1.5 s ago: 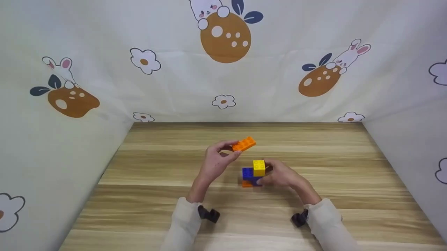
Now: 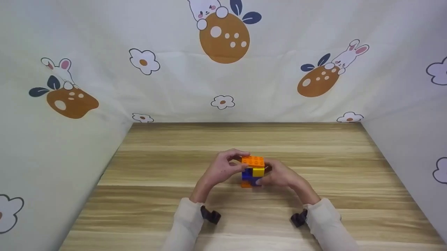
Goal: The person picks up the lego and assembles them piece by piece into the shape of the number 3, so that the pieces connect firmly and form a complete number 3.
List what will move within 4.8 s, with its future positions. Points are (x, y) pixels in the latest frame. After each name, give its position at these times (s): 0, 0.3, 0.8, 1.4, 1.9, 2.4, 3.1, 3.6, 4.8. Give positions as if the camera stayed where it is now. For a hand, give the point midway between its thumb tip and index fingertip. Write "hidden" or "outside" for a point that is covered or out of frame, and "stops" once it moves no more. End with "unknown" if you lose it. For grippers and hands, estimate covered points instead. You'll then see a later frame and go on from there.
flat orange lego plate: (253, 161) (253, 162) (253, 163) (253, 163) (253, 164) (252, 164) (251, 153) (253, 148) (255, 146)
blue, yellow and orange lego stack: (254, 176) (254, 176) (254, 176) (254, 176) (254, 176) (254, 176) (253, 172) (257, 167) (259, 165)
left hand: (246, 162) (248, 164) (248, 165) (248, 165) (247, 166) (247, 167) (240, 153) (242, 161) (246, 169)
right hand: (252, 177) (252, 177) (252, 178) (252, 178) (252, 177) (251, 178) (253, 172) (257, 166) (260, 165)

